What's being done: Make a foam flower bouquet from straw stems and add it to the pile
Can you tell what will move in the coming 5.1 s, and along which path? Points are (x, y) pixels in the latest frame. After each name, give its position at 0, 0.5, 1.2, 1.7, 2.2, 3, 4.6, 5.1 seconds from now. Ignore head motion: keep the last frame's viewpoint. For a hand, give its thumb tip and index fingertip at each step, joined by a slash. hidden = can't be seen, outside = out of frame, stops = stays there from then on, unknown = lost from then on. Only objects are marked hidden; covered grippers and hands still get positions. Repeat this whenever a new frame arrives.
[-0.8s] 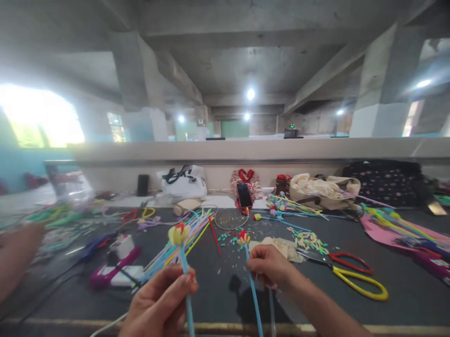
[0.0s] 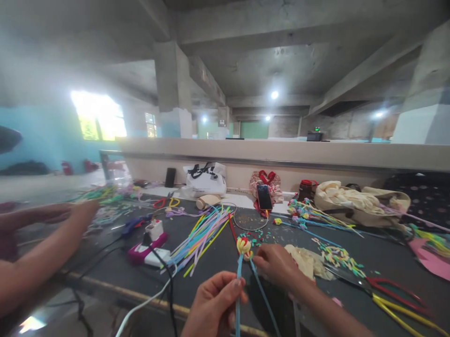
yellow foam flower with blue stem: (242, 253) (265, 260) (240, 263) (242, 264) (256, 249) (261, 256) (264, 249) (263, 252)
red foam flower with blue stem: (250, 258) (250, 258) (250, 258) (245, 242) (238, 260) (241, 269) (241, 270) (239, 265)
right hand: (257, 262)/(260, 272) (266, 278)/(267, 286) (264, 277)/(264, 284) (260, 271)/(261, 277) (267, 284)/(264, 284) (266, 280)/(264, 280) (266, 282)/(265, 283) (265, 284)/(266, 288)

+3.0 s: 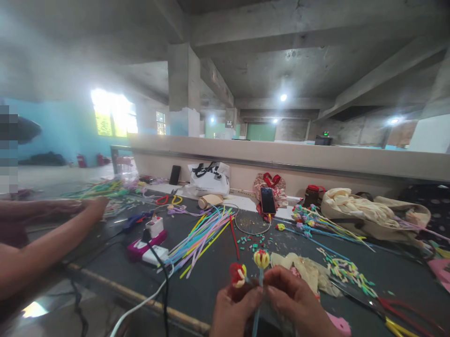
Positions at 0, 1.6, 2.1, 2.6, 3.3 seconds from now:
yellow foam flower with blue stem: (262, 264) (265, 257) (264, 261) (263, 251) (257, 250)
red foam flower with blue stem: (239, 276) (238, 278) (237, 273) (235, 270) (230, 265)
right hand: (265, 292)/(263, 291) (265, 294)/(264, 295) (264, 296)/(265, 301) (261, 290)/(265, 302) (257, 292)/(257, 303)

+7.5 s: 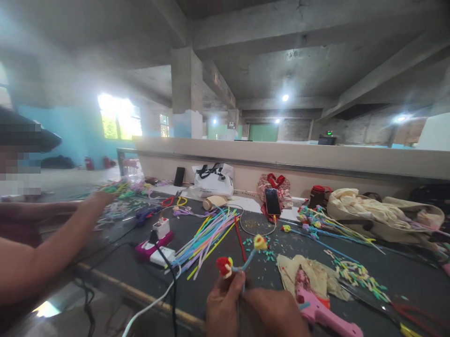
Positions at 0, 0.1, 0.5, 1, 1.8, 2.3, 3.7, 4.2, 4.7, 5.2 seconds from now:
yellow foam flower with blue stem: (259, 246) (254, 244) (265, 262) (282, 291) (262, 264) (271, 281) (261, 247) (262, 239) (273, 241) (269, 245)
red foam flower with blue stem: (226, 268) (225, 267) (238, 270) (238, 278) (228, 272) (229, 280) (228, 265) (248, 270) (253, 275) (251, 276)
left hand: (243, 272)/(242, 277) (244, 274)/(242, 279) (249, 284)/(246, 285) (251, 299)/(245, 305) (246, 278)/(246, 276) (248, 288)/(248, 289) (246, 264)/(242, 263) (262, 278)/(251, 265) (268, 298)/(269, 307) (264, 285)/(261, 288)
right hand: (246, 300)/(250, 307) (242, 300)/(249, 314) (266, 274)/(267, 283) (265, 283)/(265, 289) (267, 281)/(268, 287) (263, 271)/(264, 277) (252, 255)/(248, 257) (259, 249)/(261, 260) (271, 249)/(272, 260) (266, 254)/(271, 268)

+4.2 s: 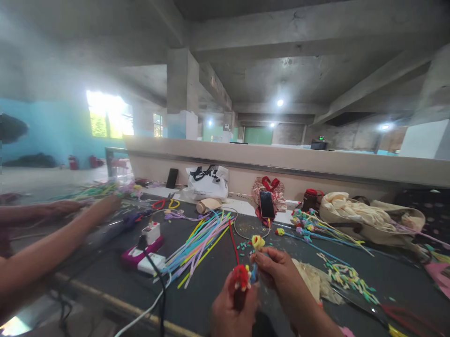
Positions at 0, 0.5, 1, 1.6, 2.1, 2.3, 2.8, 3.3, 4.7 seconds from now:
yellow foam flower with blue stem: (257, 245) (268, 246) (264, 251) (257, 258) (259, 254) (260, 254) (261, 257) (261, 257) (268, 271)
red foam flower with blue stem: (242, 278) (248, 283) (245, 284) (243, 291) (239, 274) (240, 272) (242, 272) (243, 271) (248, 301)
left hand: (257, 286)/(245, 273) (262, 308)/(264, 317) (259, 293)/(255, 296) (261, 296)/(260, 313) (252, 282)/(249, 286) (253, 282)/(253, 294) (255, 286)/(258, 288) (252, 284)/(257, 291) (263, 287)/(262, 295)
right hand: (254, 256)/(256, 267) (266, 255)/(267, 267) (261, 260)/(265, 274) (257, 271)/(258, 284) (258, 265)/(259, 279) (259, 264)/(256, 275) (259, 268)/(257, 278) (259, 266)/(254, 273) (269, 284)/(259, 294)

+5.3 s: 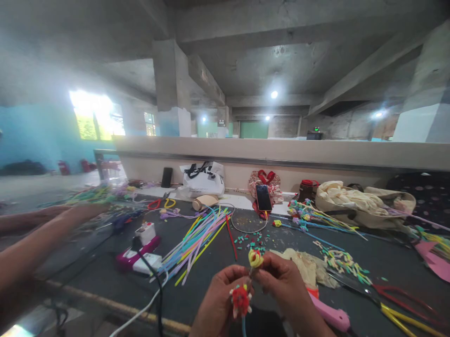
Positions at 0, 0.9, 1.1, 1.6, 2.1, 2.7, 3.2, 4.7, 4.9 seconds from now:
yellow foam flower with blue stem: (255, 260) (265, 272) (263, 272) (259, 271) (273, 295) (264, 282) (246, 264) (256, 257) (273, 251)
red foam flower with blue stem: (241, 299) (251, 301) (261, 325) (246, 304) (253, 334) (254, 310) (231, 291) (236, 292) (274, 278)
left hand: (254, 278)/(248, 279) (262, 280)/(257, 284) (269, 296)/(266, 300) (258, 278)/(251, 284) (267, 303)/(262, 308) (265, 296)/(260, 303) (246, 278)/(242, 288) (239, 267)/(241, 269) (240, 264)/(244, 273)
right hand: (253, 275)/(253, 277) (282, 289)/(276, 295) (280, 278)/(278, 288) (265, 283)/(266, 295) (266, 280)/(265, 284) (273, 300)/(273, 307) (253, 289)/(252, 302) (252, 286)/(257, 298) (279, 282)/(276, 289)

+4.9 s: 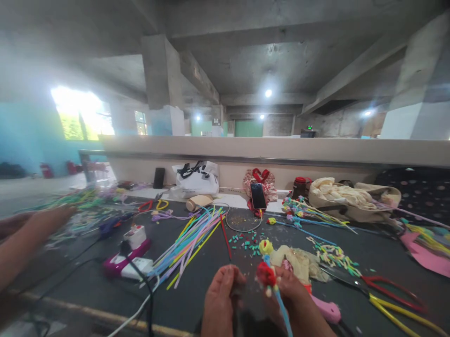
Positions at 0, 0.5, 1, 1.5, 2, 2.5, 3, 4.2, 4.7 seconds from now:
yellow foam flower with blue stem: (266, 249) (285, 243) (285, 240) (286, 242) (287, 242) (287, 243) (285, 243) (289, 241) (294, 240)
red foam flower with blue stem: (266, 276) (293, 259) (290, 255) (287, 253) (284, 254) (285, 256) (283, 255) (291, 253) (303, 250)
left hand: (233, 264)/(238, 273) (254, 271)/(258, 279) (257, 269)/(271, 282) (250, 267)/(259, 274) (254, 267)/(256, 257) (257, 266)/(259, 265) (262, 265)/(263, 264) (205, 234)/(203, 232) (247, 260)/(249, 252)
right hand: (271, 280)/(268, 288) (298, 269)/(291, 278) (291, 266)/(291, 276) (290, 266)/(291, 276) (290, 268)/(290, 273) (291, 266)/(292, 275) (288, 265)/(287, 268) (293, 262)/(295, 279) (302, 259)/(303, 274)

